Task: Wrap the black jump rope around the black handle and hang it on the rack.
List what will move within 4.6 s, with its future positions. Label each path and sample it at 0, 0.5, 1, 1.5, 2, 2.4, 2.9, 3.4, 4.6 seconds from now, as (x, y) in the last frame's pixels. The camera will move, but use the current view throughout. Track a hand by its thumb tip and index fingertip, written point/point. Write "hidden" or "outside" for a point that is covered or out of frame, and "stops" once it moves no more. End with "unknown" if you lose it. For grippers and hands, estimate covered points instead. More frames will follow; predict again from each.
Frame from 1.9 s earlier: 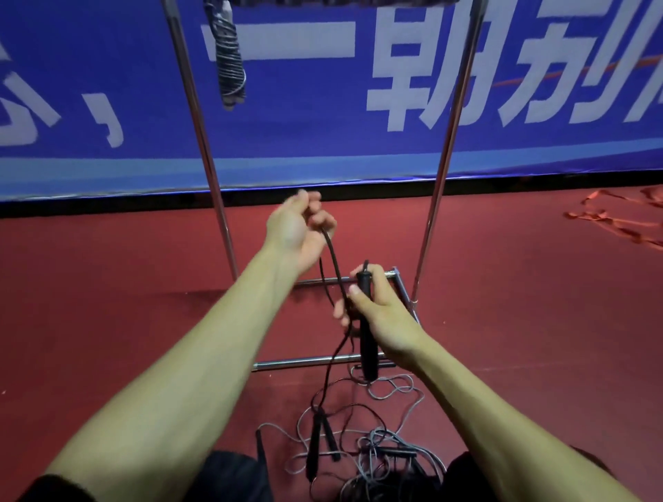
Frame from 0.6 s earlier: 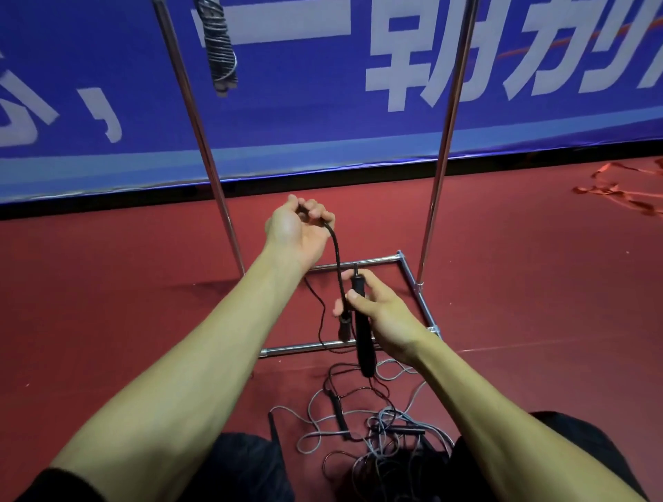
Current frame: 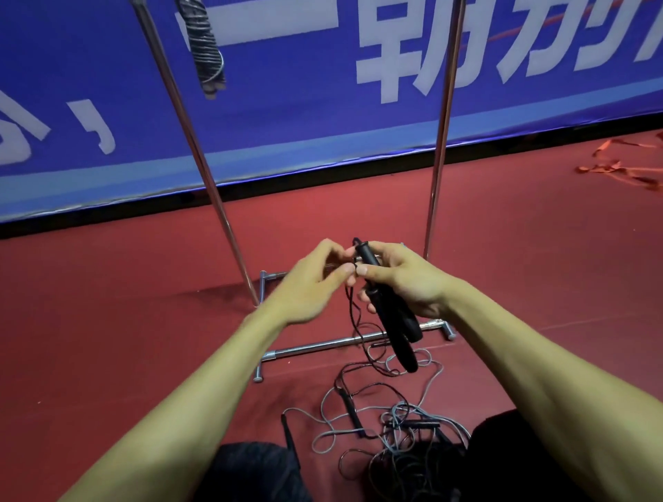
black jump rope with black handles: (391, 306) (395, 308) (389, 306) (360, 276) (360, 277) (369, 278) (364, 265) (361, 246) (369, 285)
left hand: (348, 262)/(345, 264) (329, 244)/(331, 261) (356, 264)/(367, 264) (335, 255)/(335, 269) (334, 251)/(337, 267) (343, 251)/(340, 270) (331, 239)/(331, 258) (322, 230)/(327, 249) (337, 253)/(336, 272)
right hand: (351, 270)/(342, 259) (360, 271)/(351, 267) (351, 289)/(351, 297) (351, 288)/(355, 288) (351, 279)/(360, 280) (361, 278)/(367, 282) (369, 257)/(367, 262) (330, 300)/(324, 285) (354, 261)/(357, 258)

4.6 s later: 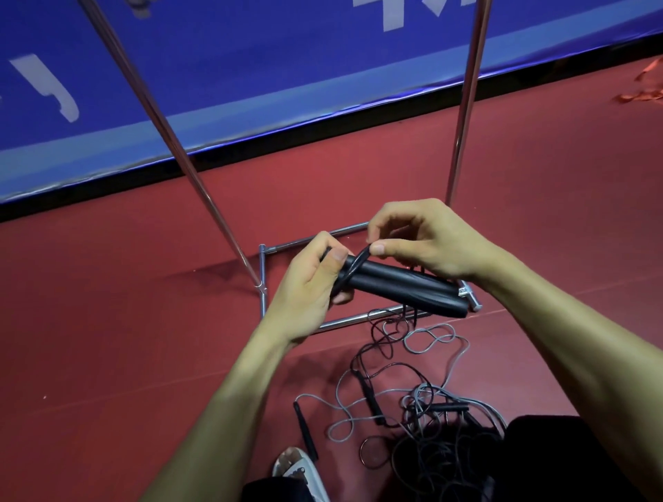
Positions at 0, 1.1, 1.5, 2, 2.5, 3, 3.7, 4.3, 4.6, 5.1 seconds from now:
black jump rope with black handles: (394, 284) (399, 300) (406, 300) (377, 256) (342, 239) (346, 279) (374, 316) (387, 310) (379, 277) (302, 224)
left hand: (345, 242)/(345, 265) (357, 255)/(354, 279) (351, 255)/(350, 272) (312, 229)/(314, 255) (293, 223)/(298, 240) (325, 255)/(316, 266) (345, 270)/(338, 288) (341, 260)/(341, 280) (318, 237)/(321, 263) (247, 216)/(260, 234)
right hand: (370, 249)/(374, 245) (377, 268)/(371, 254) (389, 242)/(371, 248) (354, 257)/(342, 258) (333, 258)/(319, 281) (357, 273)/(358, 279) (366, 282)/(371, 284) (370, 272)/(364, 266) (356, 257)/(344, 244) (313, 276)/(329, 291)

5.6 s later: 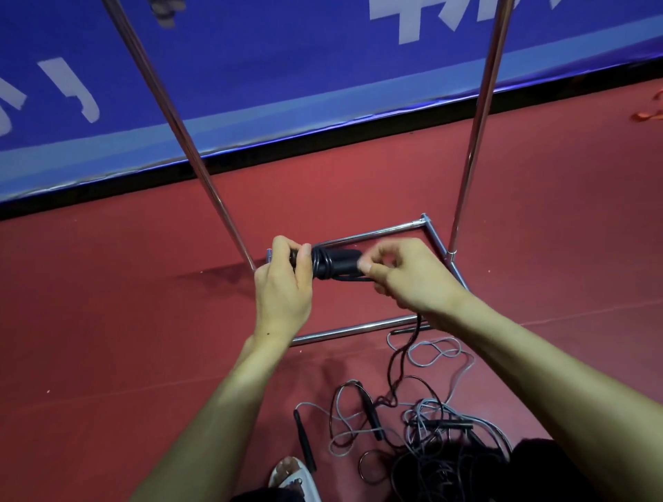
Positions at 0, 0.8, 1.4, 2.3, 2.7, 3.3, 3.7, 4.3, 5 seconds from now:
black jump rope with black handles: (336, 263) (368, 319) (351, 269) (319, 240) (324, 262) (347, 305) (357, 316) (353, 295) (303, 230)
left hand: (301, 242)/(300, 256) (334, 269)/(330, 287) (298, 239)/(313, 263) (261, 223)/(277, 242) (287, 239)/(285, 255) (317, 266)/(309, 283) (316, 256)/(324, 281) (294, 238)/(319, 261) (248, 234)/(266, 244)
right hand: (363, 262)/(367, 275) (368, 296)/(373, 299) (364, 277)/(358, 266) (340, 258)/(340, 283) (359, 266)/(368, 286) (370, 302)/(371, 297) (367, 300)/(371, 297) (364, 279)/(367, 267) (334, 266)/(324, 280)

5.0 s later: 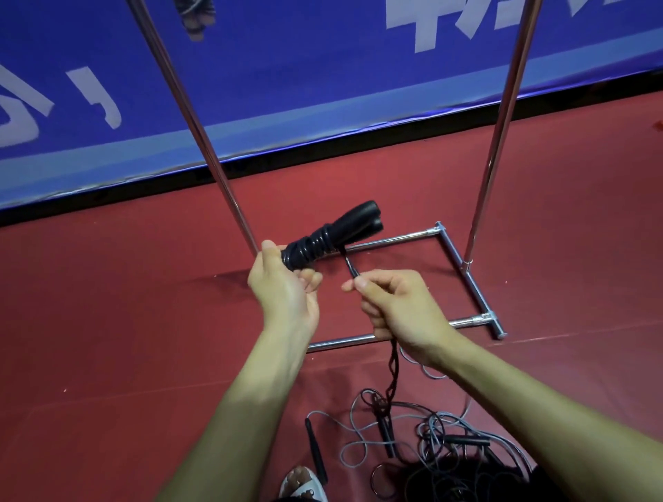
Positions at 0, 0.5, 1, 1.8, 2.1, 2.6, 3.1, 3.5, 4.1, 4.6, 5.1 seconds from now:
black jump rope with black handles: (325, 240) (311, 252) (316, 253) (334, 287) (361, 320) (357, 311) (358, 314) (360, 307) (312, 244) (314, 253) (316, 257)
left hand: (270, 243)/(289, 254) (249, 240)/(271, 252) (251, 239)/(274, 251) (298, 259)/(297, 275) (330, 272)/(331, 290) (304, 254)/(317, 281) (309, 255)/(325, 285) (307, 247)/(322, 276) (269, 260)/(280, 270) (264, 257)/(279, 270) (259, 253)/(281, 264)
right hand: (356, 277)/(346, 291) (364, 293)/(363, 311) (363, 291)/(371, 304) (372, 296)/(376, 295) (387, 321)/(388, 314) (378, 297)/(385, 296) (388, 290)/(396, 301) (372, 296)/(393, 282) (355, 283)/(338, 302) (363, 281)/(363, 294) (366, 278)/(358, 309)

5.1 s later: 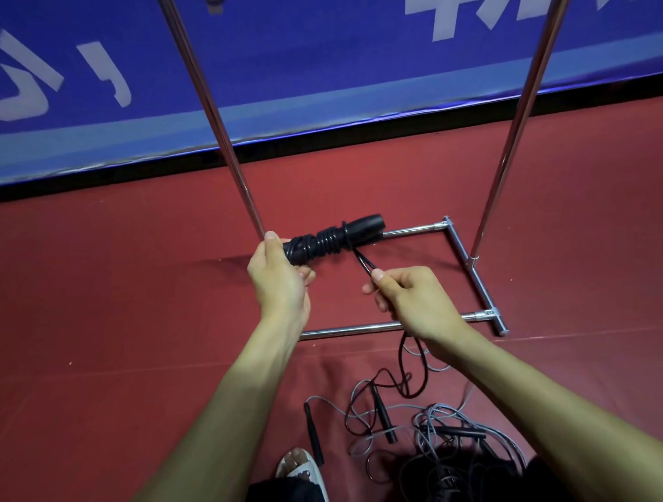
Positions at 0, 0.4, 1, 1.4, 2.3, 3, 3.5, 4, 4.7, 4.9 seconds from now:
black jump rope with black handles: (327, 241) (330, 247) (338, 251) (345, 262) (353, 286) (369, 308) (356, 292) (360, 297) (364, 295) (376, 301)
left hand: (270, 234)/(292, 247) (268, 233)/(290, 248) (275, 227)/(296, 244) (296, 237)/(301, 251) (307, 248)/(313, 268) (316, 241)/(326, 270) (301, 231)/(315, 262) (299, 235)/(314, 265) (299, 228)/(322, 254) (311, 233)/(332, 260)
right hand: (377, 266)/(367, 295) (372, 279)/(381, 282) (387, 273)/(374, 290) (375, 289)/(395, 290) (398, 307)/(402, 295) (400, 314)/(403, 306) (389, 276)/(389, 277) (408, 287)/(417, 282) (411, 288)/(411, 282) (401, 289)/(420, 270)

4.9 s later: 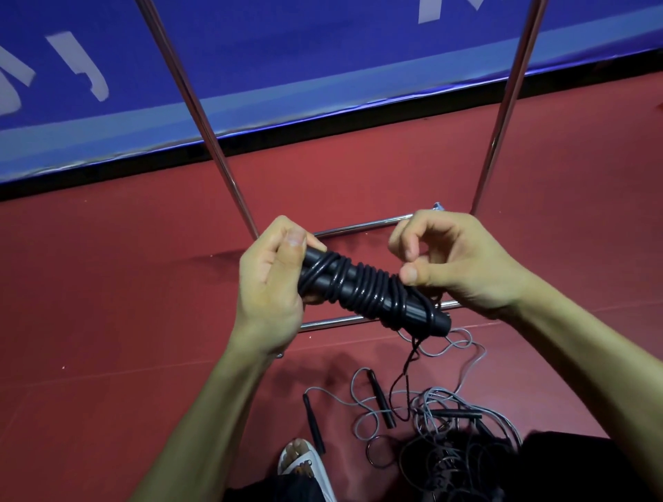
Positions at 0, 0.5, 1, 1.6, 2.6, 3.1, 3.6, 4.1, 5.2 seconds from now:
black jump rope with black handles: (369, 291) (364, 285) (388, 295) (382, 281) (387, 284) (377, 264) (315, 222) (327, 225) (352, 272)
left hand: (299, 224)/(322, 251) (297, 221)/(316, 251) (316, 228)/(337, 256) (302, 222)/(323, 249) (316, 229)/(339, 252) (295, 232)/(319, 255) (250, 219)/(271, 230) (259, 217)/(282, 229) (310, 242)/(314, 257)
right hand: (394, 277)/(413, 257) (406, 265)/(405, 272) (416, 289)/(416, 268) (407, 275)/(431, 258) (397, 260)/(404, 256) (375, 253)/(403, 259) (367, 265)/(353, 278) (371, 267)/(385, 277) (382, 280)/(385, 276)

